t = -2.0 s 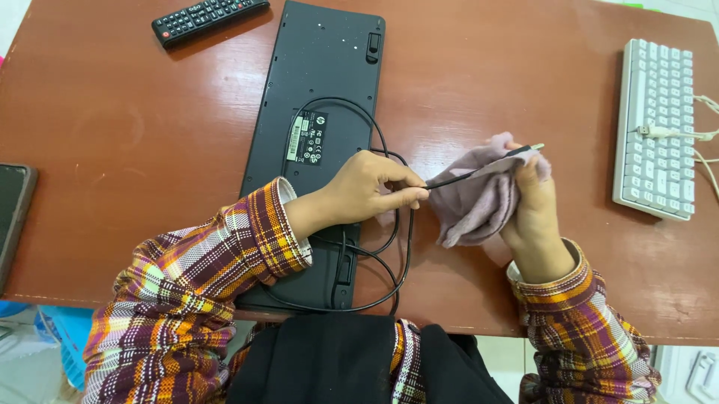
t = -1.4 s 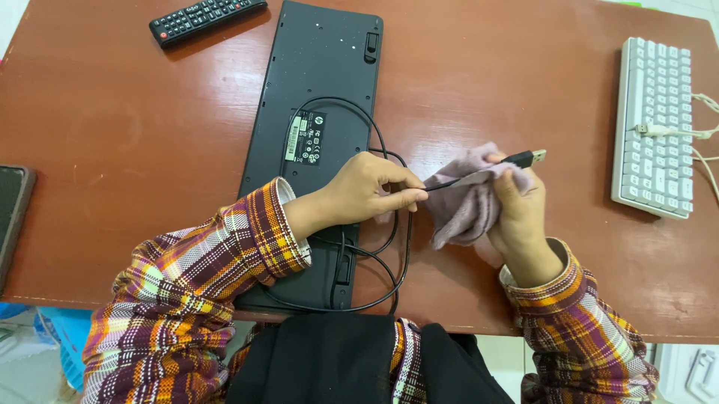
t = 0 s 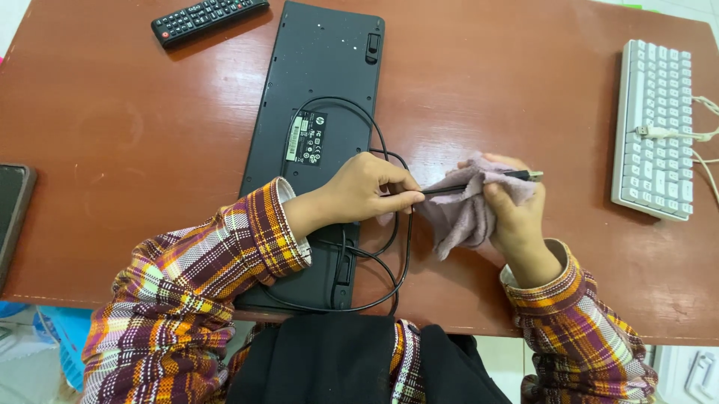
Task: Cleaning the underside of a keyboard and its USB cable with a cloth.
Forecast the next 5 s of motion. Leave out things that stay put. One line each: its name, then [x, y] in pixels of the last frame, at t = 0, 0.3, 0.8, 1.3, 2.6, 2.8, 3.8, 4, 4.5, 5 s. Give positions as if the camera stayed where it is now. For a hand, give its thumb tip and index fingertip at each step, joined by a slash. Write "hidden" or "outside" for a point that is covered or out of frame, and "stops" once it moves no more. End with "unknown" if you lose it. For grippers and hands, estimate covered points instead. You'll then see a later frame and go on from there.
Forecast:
lilac cleaning cloth: [470, 204] [495, 193] [486, 196] [498, 192] [502, 191] [500, 190] [483, 198] [473, 197] [464, 203] [448, 208]
left hand: [420, 199]/[417, 201] [421, 198]/[419, 200] [419, 198]/[417, 199] [420, 195]/[418, 196] [419, 188]/[415, 187] [417, 186]/[413, 186] [420, 191]/[420, 193] [421, 192]/[421, 195] [419, 196]/[427, 196] [420, 200]/[413, 206]
right hand: [497, 183]/[493, 153] [539, 166]/[516, 143] [515, 175]/[502, 147] [537, 175]/[526, 150] [527, 188]/[514, 150] [531, 184]/[522, 153] [517, 188]/[481, 158] [500, 185]/[472, 153] [494, 186]/[459, 162] [454, 200]/[443, 171]

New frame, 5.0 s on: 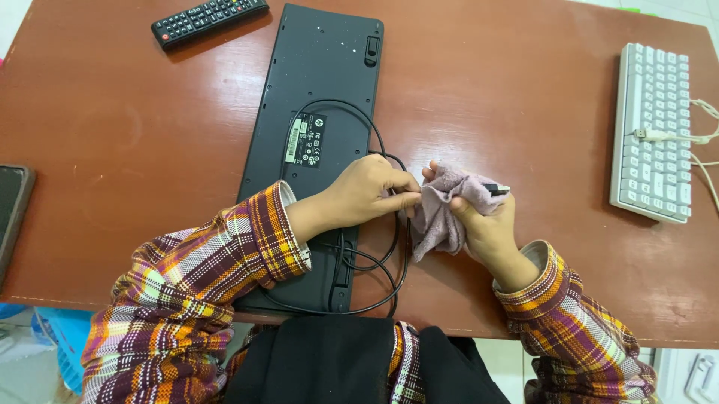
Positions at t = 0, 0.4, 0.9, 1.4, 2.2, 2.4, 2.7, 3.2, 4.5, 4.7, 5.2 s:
lilac cleaning cloth: [447, 208] [447, 211] [455, 210] [449, 195] [464, 175] [459, 177] [479, 165] [432, 204] [438, 213] [451, 210] [472, 192]
black USB keyboard cable: [418, 195] [418, 199] [425, 184] [416, 167] [407, 151] [400, 145] [408, 154] [424, 186] [425, 202] [427, 196] [424, 189]
left hand: [419, 200]/[413, 206] [420, 206]/[413, 211] [421, 192]/[422, 191] [411, 171]/[414, 179] [397, 150]/[404, 164] [392, 144]/[400, 161] [402, 154]/[404, 168] [420, 186]/[413, 196] [425, 207]/[412, 215] [424, 203]/[420, 207] [421, 196]/[415, 203]
right hand: [454, 200]/[442, 171] [442, 209]/[438, 176] [470, 196]/[460, 175] [447, 199]/[439, 165] [484, 167]/[472, 159] [484, 170]/[470, 163] [508, 165]/[481, 146] [439, 215]/[448, 177] [470, 206]/[454, 187] [486, 199]/[468, 176] [510, 183]/[501, 158]

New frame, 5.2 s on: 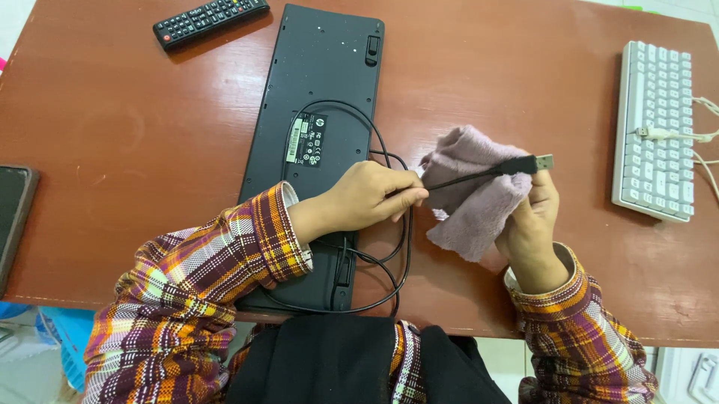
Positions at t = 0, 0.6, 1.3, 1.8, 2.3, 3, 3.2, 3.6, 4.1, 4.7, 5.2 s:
lilac cleaning cloth: [474, 192] [471, 191] [472, 188] [471, 193] [457, 194] [450, 200] [477, 186] [464, 195] [450, 202] [461, 196] [449, 205]
right hand: [512, 182]/[503, 157] [510, 181]/[503, 160] [514, 177]/[510, 145] [513, 173]/[506, 144] [495, 182]/[494, 153] [487, 181]/[486, 156] [519, 171]/[515, 144] [500, 174]/[496, 153] [479, 178]/[476, 159] [499, 169]/[492, 156] [483, 179]/[478, 169]

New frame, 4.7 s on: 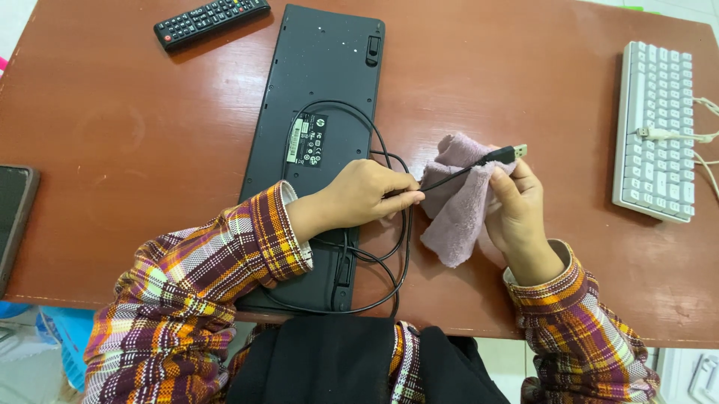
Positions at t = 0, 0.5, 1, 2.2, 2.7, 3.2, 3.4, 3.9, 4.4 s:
lilac cleaning cloth: [461, 196] [450, 205] [473, 187] [440, 208] [447, 209] [437, 209] [433, 206] [458, 182] [445, 207]
left hand: [421, 198]/[411, 201] [422, 198]/[412, 202] [421, 198]/[414, 201] [422, 210]/[416, 206] [422, 207]/[416, 208] [423, 206]/[413, 206] [421, 203]/[411, 204] [419, 194]/[411, 192] [421, 220]/[415, 214]
right hand: [499, 169]/[491, 157] [483, 180]/[478, 169] [513, 163]/[503, 149] [475, 194]/[465, 179] [476, 196]/[471, 179] [457, 202]/[446, 183] [448, 218]/[437, 192] [479, 192]/[472, 184] [460, 204]/[453, 194]

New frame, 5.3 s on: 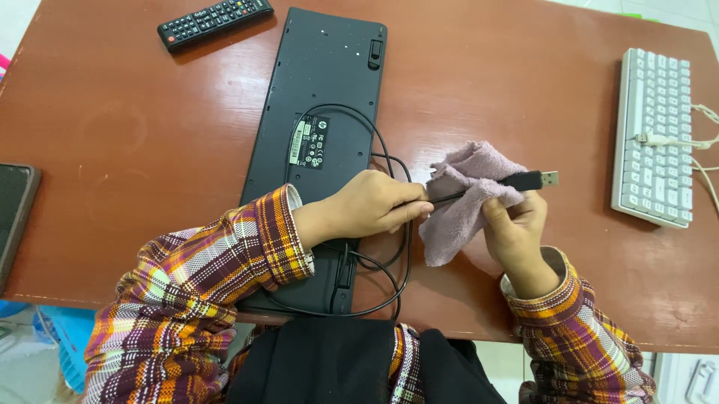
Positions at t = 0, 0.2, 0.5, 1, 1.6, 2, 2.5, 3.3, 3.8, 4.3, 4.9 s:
lilac cleaning cloth: [464, 200] [449, 206] [442, 209] [442, 209] [441, 209] [441, 209] [441, 209] [441, 209] [441, 209] [441, 209] [459, 199]
right hand: [486, 201]/[478, 186] [467, 204]/[461, 195] [451, 209]/[445, 199] [451, 208]/[444, 199] [451, 207]/[443, 195] [450, 208]/[442, 198] [450, 207]/[443, 197] [450, 208]/[443, 198] [451, 207]/[443, 198] [451, 207]/[444, 197] [475, 198]/[473, 185]

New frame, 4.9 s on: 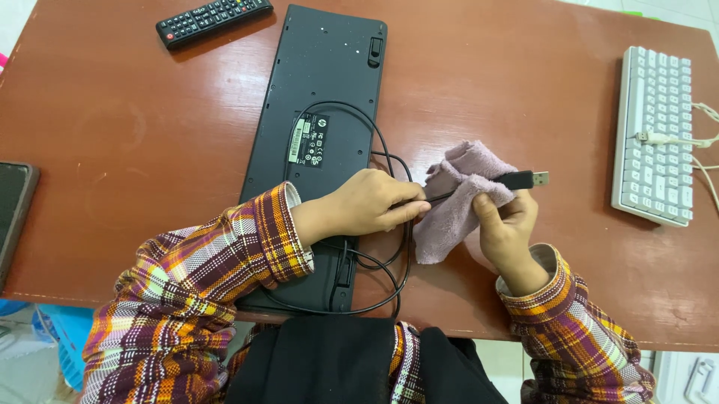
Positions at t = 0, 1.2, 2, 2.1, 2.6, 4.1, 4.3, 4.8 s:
lilac cleaning cloth: [460, 199] [455, 203] [446, 208] [448, 206] [459, 199] [458, 199] [455, 204] [462, 197]
right hand: [476, 197]/[474, 184] [475, 201]/[469, 190] [456, 206]/[454, 186] [460, 204]/[459, 184] [481, 197]/[479, 184] [479, 198]/[476, 176] [471, 200]/[467, 181] [483, 195]/[481, 181]

